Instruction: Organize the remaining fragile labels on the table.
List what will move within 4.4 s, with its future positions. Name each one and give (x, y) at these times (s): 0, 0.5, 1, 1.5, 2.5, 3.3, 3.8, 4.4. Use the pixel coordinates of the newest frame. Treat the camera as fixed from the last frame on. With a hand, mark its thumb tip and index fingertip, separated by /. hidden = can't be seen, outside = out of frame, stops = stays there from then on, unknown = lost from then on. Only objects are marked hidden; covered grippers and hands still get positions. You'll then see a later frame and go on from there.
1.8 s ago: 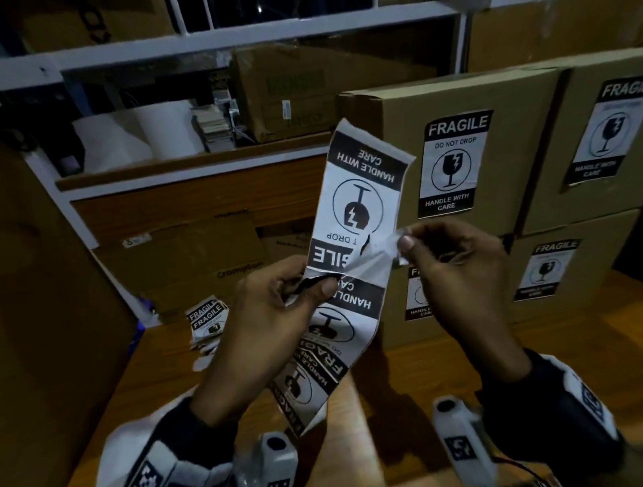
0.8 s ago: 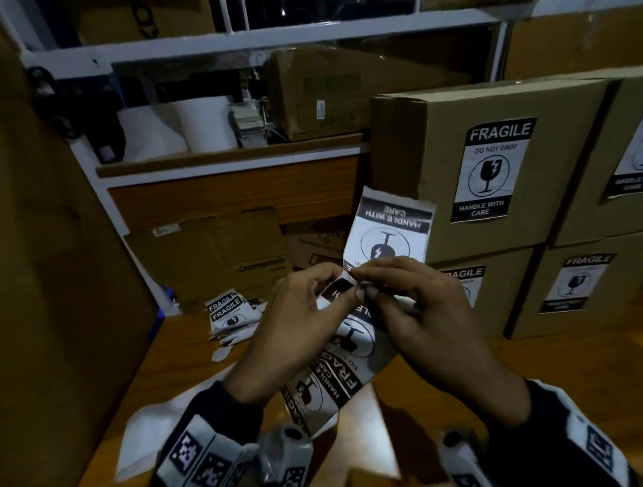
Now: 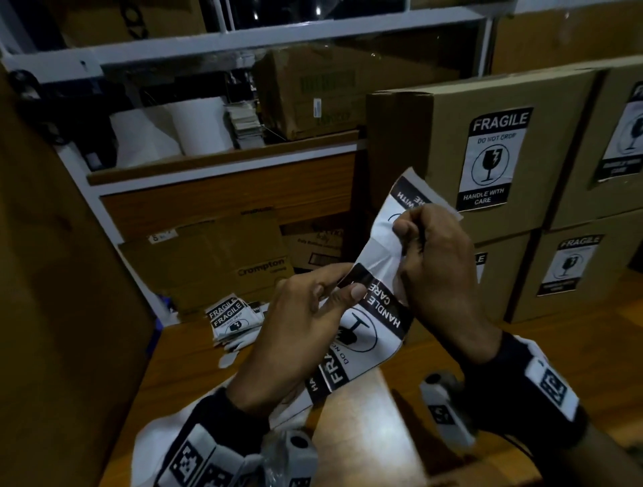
strip of fragile labels on white backing: (367, 301) (297, 298) (281, 322) (290, 325) (347, 369) (334, 364) stops
torn label scrap: hidden (489, 197) (426, 297) (410, 272) hidden hidden hidden hidden
left hand: (360, 285)/(371, 271) (270, 288)/(281, 283) (256, 294)/(255, 273) (286, 292)/(267, 246) (365, 356)/(358, 327) outside unknown
right hand: (402, 225)/(400, 235) (515, 193)/(514, 187) (443, 282)/(428, 296) (441, 257)/(408, 271) (455, 364)/(441, 361) outside outside outside

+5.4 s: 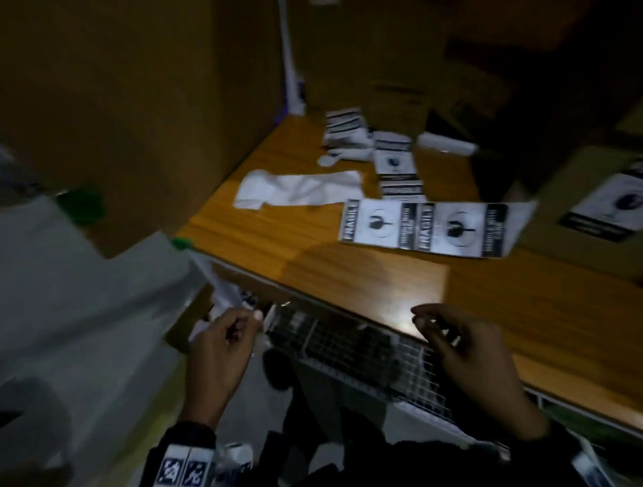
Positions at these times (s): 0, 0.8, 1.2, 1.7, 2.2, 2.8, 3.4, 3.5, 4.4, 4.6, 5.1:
strip of fragile labels on white backing: (420, 227) (415, 238) (450, 223) (462, 195) (443, 199) (403, 189) (396, 204) (396, 203) (352, 172) (343, 195) (388, 207)
single fragile label: hidden (466, 222) (492, 198) (507, 181) (499, 149) (470, 127) (462, 134) (457, 127) (620, 109) (612, 139) outside
left hand: (255, 318)/(258, 324) (423, 210)/(421, 184) (431, 208)/(445, 166) (447, 136)/(450, 130) (483, 104)/(484, 101) (444, 87)/(448, 83) (440, 90)/(463, 83) (431, 88)/(449, 78) (325, 91)/(333, 80) (338, 138)/(352, 113) (433, 111)/(455, 107)
right hand: (418, 322)/(409, 317) (490, 199)/(488, 194) (533, 177)/(527, 177) (551, 182)/(551, 180) (520, 112)/(521, 99) (520, 125)/(554, 79) (509, 106)/(514, 102) (507, 117)/(514, 105) outside outside outside

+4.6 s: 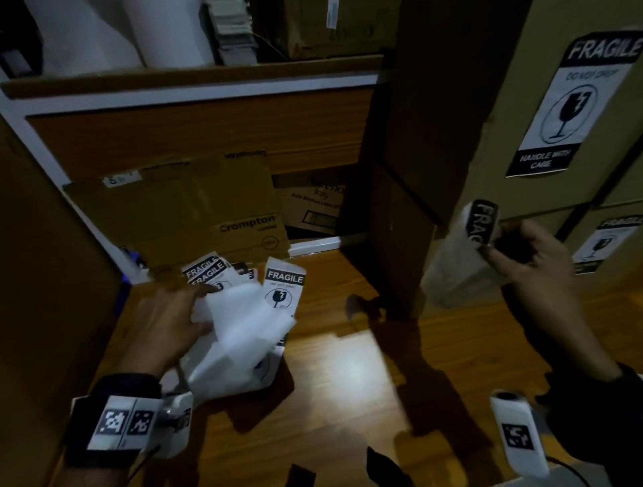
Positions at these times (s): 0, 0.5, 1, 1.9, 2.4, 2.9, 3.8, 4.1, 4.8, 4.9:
strip of fragile labels on white backing: (239, 336) (293, 328) (270, 331) (270, 331) (270, 331) (270, 331) hidden hidden hidden hidden
single fragile label: (460, 256) (496, 269) outside outside outside outside outside outside outside outside
left hand: (209, 325)/(211, 289) (300, 270)/(318, 258) outside outside outside outside outside outside outside outside
right hand: (478, 241)/(482, 240) (542, 259)/(560, 234) outside outside outside outside outside outside outside outside

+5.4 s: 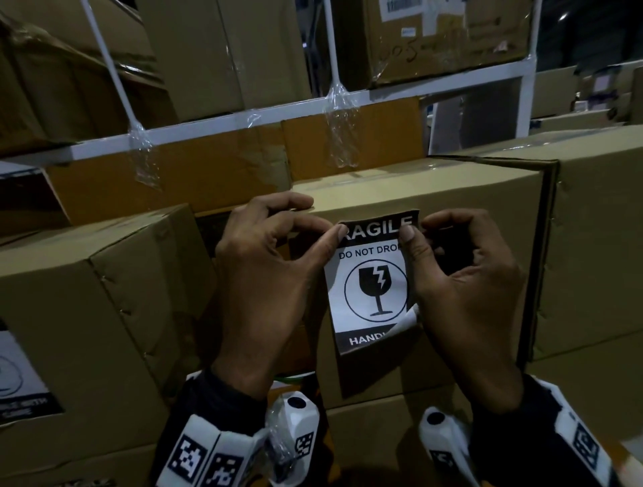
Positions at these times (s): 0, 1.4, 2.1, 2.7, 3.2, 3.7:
left hand: (339, 232)/(326, 218) (341, 241)/(328, 238) (341, 241)/(319, 234) (336, 239)/(309, 223) (332, 242)/(314, 231) (328, 241)/(313, 232)
right hand: (409, 231)/(428, 225) (407, 242)/(423, 244) (404, 243)/(423, 248) (411, 235)/(438, 257) (408, 214)/(441, 260) (404, 352)/(443, 303)

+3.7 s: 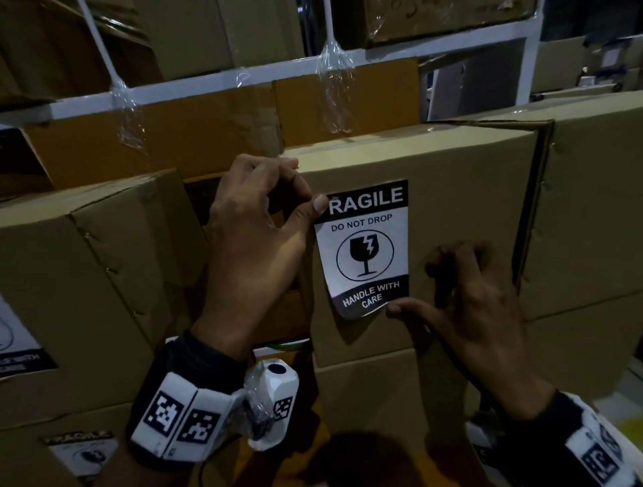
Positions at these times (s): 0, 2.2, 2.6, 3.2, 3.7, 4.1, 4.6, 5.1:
left hand: (318, 201)/(302, 190) (315, 190)/(286, 173) (302, 190)/(280, 179) (290, 202)/(285, 185) (285, 209)/(291, 189) (293, 212)/(289, 188) (296, 212)/(292, 191) (296, 216)/(294, 191)
right hand: (391, 313)/(431, 267) (377, 252)/(409, 190) unknown

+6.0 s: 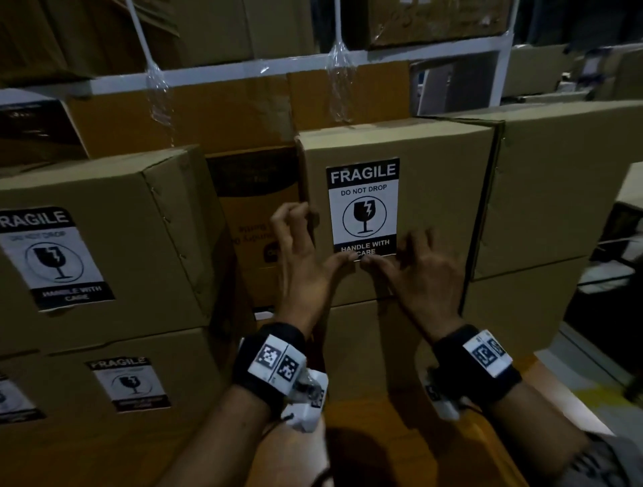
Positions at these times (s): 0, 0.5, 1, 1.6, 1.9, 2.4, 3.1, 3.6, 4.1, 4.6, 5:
left hand: (353, 255)/(316, 208) (346, 260)/(316, 213) (340, 240)/(328, 167) (330, 256)/(325, 175) (332, 258)/(327, 176) (324, 283)/(311, 194) outside outside outside outside outside
right hand: (370, 256)/(404, 253) (396, 253)/(413, 249) (369, 221)/(395, 163) (373, 222)/(406, 167) (380, 245)/(413, 199) (362, 283)/(371, 240) outside outside outside outside outside

